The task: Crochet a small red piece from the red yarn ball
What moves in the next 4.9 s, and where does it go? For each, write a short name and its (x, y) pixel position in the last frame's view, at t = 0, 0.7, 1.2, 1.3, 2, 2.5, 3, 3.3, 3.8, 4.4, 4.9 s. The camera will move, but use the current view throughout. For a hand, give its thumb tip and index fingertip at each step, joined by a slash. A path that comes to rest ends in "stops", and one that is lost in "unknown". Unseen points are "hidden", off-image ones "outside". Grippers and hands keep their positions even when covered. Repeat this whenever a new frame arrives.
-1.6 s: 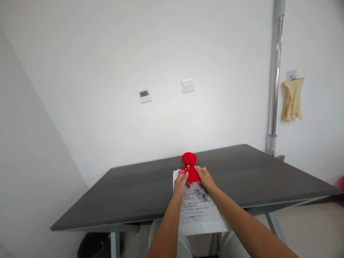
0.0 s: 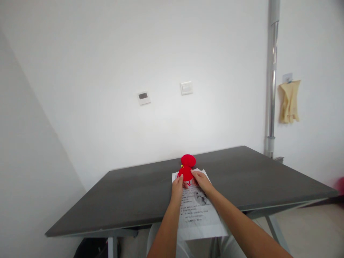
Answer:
left hand: (184, 173)/(186, 184) (195, 185)/(194, 188) (192, 178)/(190, 187) (192, 178)/(190, 187) (194, 185)/(193, 187) (194, 185)/(193, 184) (194, 183)/(193, 186) stops

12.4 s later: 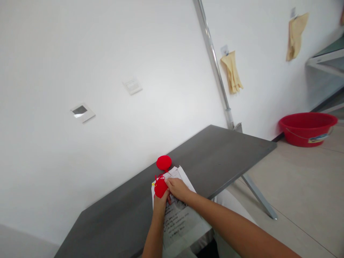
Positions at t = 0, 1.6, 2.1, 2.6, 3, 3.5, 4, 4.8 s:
right hand: (166, 180)/(167, 188) (166, 186)/(166, 191) (166, 187)/(166, 191) (166, 185)/(166, 191) (167, 184)/(167, 191) stops

